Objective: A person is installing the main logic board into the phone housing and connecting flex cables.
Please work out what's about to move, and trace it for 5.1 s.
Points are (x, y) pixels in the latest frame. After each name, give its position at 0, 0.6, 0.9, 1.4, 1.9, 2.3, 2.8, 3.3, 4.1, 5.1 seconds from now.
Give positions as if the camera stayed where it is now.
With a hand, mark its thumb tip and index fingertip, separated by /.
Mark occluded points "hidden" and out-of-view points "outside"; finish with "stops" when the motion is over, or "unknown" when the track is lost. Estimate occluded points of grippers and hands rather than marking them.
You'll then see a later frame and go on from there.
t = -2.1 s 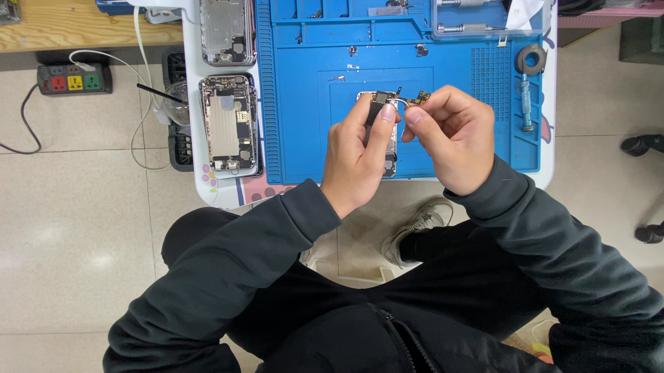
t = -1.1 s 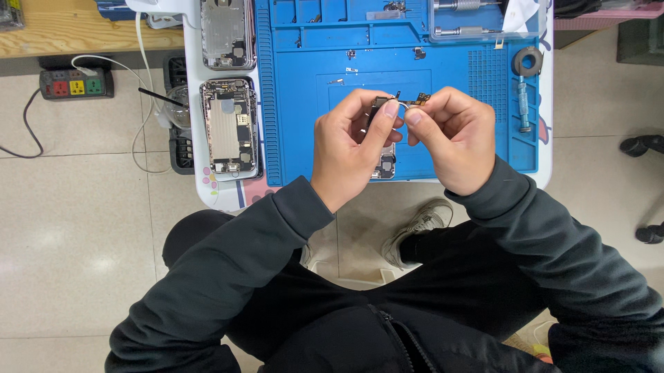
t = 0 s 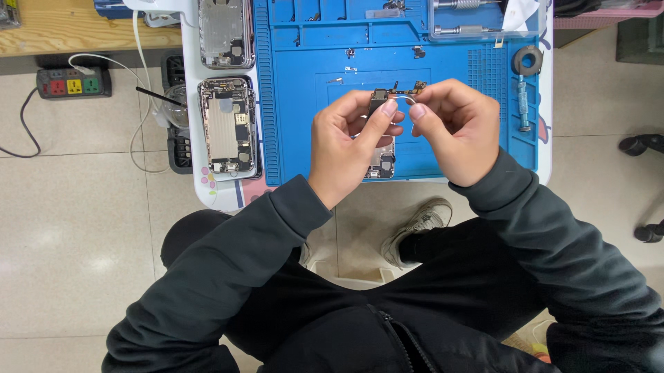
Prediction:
L-shaped phone logic board: (378, 105) (368, 103) (381, 109) (384, 112) (330, 63) (298, 51) (282, 53) (289, 60) (316, 81) (331, 82)
curved metal tweezers: (423, 110) (446, 91) (454, 93) (458, 98) (448, 81) (414, 77) (365, 76) (350, 84) (393, 79) (446, 96)
tiny metal bracket: (336, 81) (336, 81) (336, 81) (336, 81) (336, 81) (336, 81) (336, 81) (332, 81) (376, 54) hidden
left hand: (394, 106)/(396, 100) (369, 86)/(388, 86) (383, 99)/(398, 98) (396, 118)/(395, 106) (342, 59)/(352, 64) (305, 48)/(314, 55) (297, 47)/(304, 38) (310, 53)/(315, 51) (362, 86)/(336, 81) (377, 91)/(351, 83)
right hand: (411, 104)/(410, 102) (432, 94)/(429, 96) (425, 90)/(425, 102) (423, 91)/(427, 107) (439, 90)/(446, 74) (404, 80)/(395, 63) (356, 79)/(357, 70) (344, 83)/(349, 82) (394, 81)/(388, 83) (425, 88)/(424, 86)

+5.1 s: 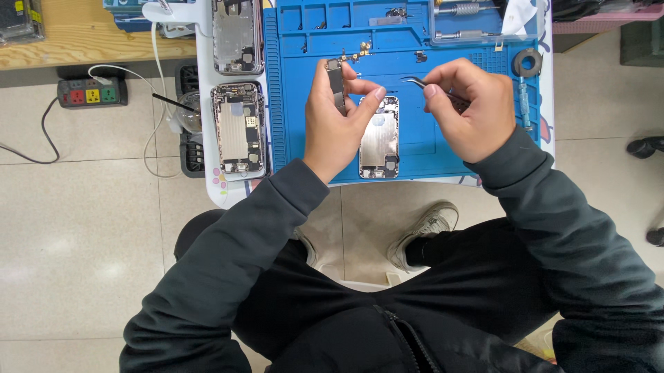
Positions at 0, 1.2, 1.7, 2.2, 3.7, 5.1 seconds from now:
L-shaped phone logic board: (336, 82) (363, 90) (366, 90) (368, 89) (364, 99) (372, 94)
curved metal tweezers: (446, 94) (458, 86) (449, 89) (446, 91) (442, 95) (439, 95)
left hand: (380, 90)/(355, 83) (374, 90)/(380, 108) (375, 87)/(385, 104) (375, 82)/(379, 106) (385, 93)/(381, 116) (374, 86)/(377, 114)
right hand: (426, 87)/(425, 85) (436, 78)/(432, 81) (425, 81)/(423, 83) (422, 83)/(419, 85) (418, 86)/(416, 91) (416, 88)/(415, 91)

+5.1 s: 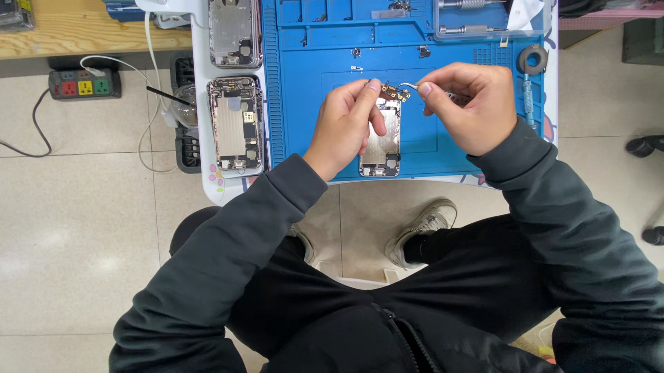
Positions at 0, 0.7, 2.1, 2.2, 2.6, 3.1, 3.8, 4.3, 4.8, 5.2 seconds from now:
left hand: (377, 83)/(380, 112) (381, 84)/(387, 109) (376, 80)/(386, 105) (375, 79)/(387, 105) (378, 82)/(384, 109) (387, 87)/(380, 113) (389, 89)/(380, 115) (389, 90)/(380, 116) (377, 83)/(376, 112) (380, 84)/(383, 109)

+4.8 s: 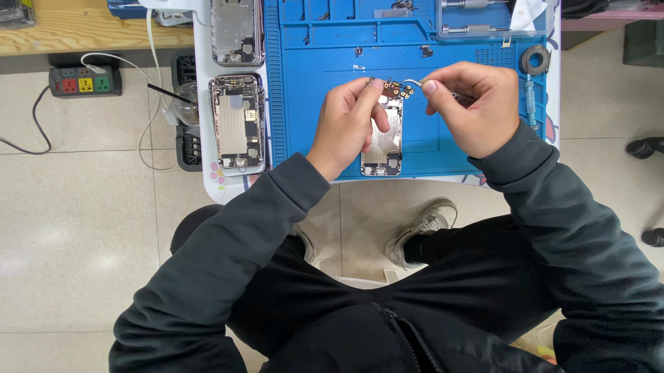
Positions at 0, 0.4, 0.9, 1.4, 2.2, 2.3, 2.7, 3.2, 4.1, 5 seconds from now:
L-shaped phone logic board: (373, 89) (369, 91) (368, 97) (368, 96) (368, 96) (368, 96) (366, 95) (374, 99) stops
left hand: (380, 82)/(379, 112) (383, 84)/(386, 109) (393, 89)/(385, 114) (394, 88)/(383, 116) (395, 88)/(386, 116) (395, 89)/(385, 117) (393, 88)/(380, 117) (400, 95)/(389, 120) (403, 99)/(391, 124) (401, 97)/(405, 112)
right hand: (425, 83)/(422, 84) (424, 83)/(421, 87) (424, 84)/(421, 86) (425, 84)/(422, 84) (428, 84)/(424, 84) (427, 84)/(424, 85) (439, 72)/(432, 70) (420, 92)/(419, 98) (419, 94)/(417, 102) (426, 93)/(421, 106)

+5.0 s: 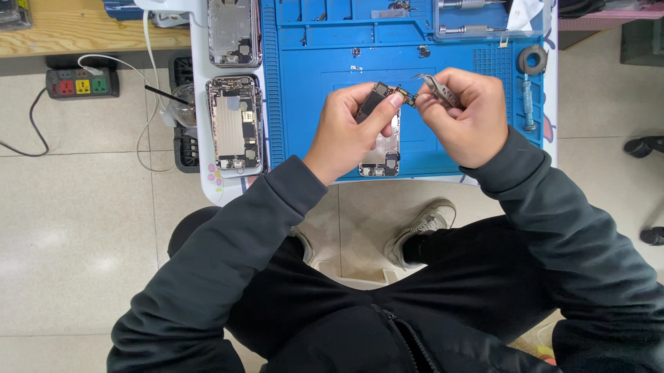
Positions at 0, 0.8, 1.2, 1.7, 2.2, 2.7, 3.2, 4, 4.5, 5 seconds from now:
L-shaped phone logic board: (373, 100) (372, 98) (373, 102) (387, 96) (387, 102) (387, 101) (378, 108) (371, 98) stops
left hand: (397, 98)/(402, 113) (396, 94)/(393, 108) (397, 100)/(389, 121) (391, 87)/(402, 103) (394, 93)/(400, 117) (395, 94)/(403, 114) (403, 106)/(402, 112) (389, 94)/(392, 102) (390, 97)/(394, 111) (394, 101)/(398, 111)

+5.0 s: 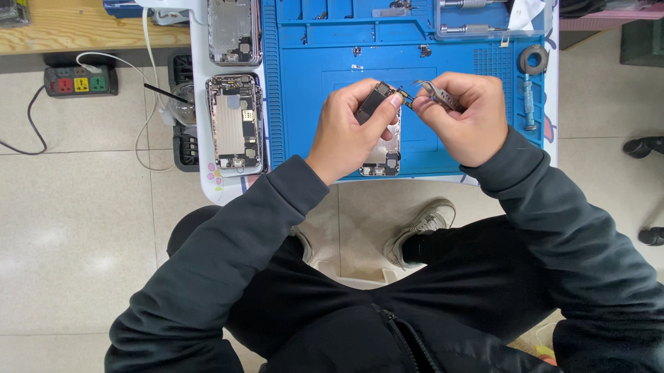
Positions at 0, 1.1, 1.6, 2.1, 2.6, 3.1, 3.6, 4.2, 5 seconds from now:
L-shaped phone logic board: (373, 100) (376, 102) (385, 99) (387, 85) (370, 87) (377, 89) (393, 101) (403, 104) (397, 125)
curved metal tweezers: (439, 94) (444, 91) (454, 83) (454, 48) (468, 75) (460, 83) hidden hidden hidden
left hand: (396, 99)/(400, 110) (402, 96)/(409, 94) (385, 79)/(409, 79) (379, 81)/(400, 89) (376, 94)/(383, 85) (384, 98)/(386, 89) (401, 111)/(396, 100) (380, 130)/(381, 112) (375, 154)/(368, 110)
right hand: (419, 95)/(416, 107) (421, 92)/(420, 98) (431, 84)/(427, 90) (451, 57)/(435, 57) (470, 72)/(473, 68) (457, 81)/(472, 76) (401, 91)/(401, 74) (410, 89)/(408, 71) (400, 107)/(397, 96)

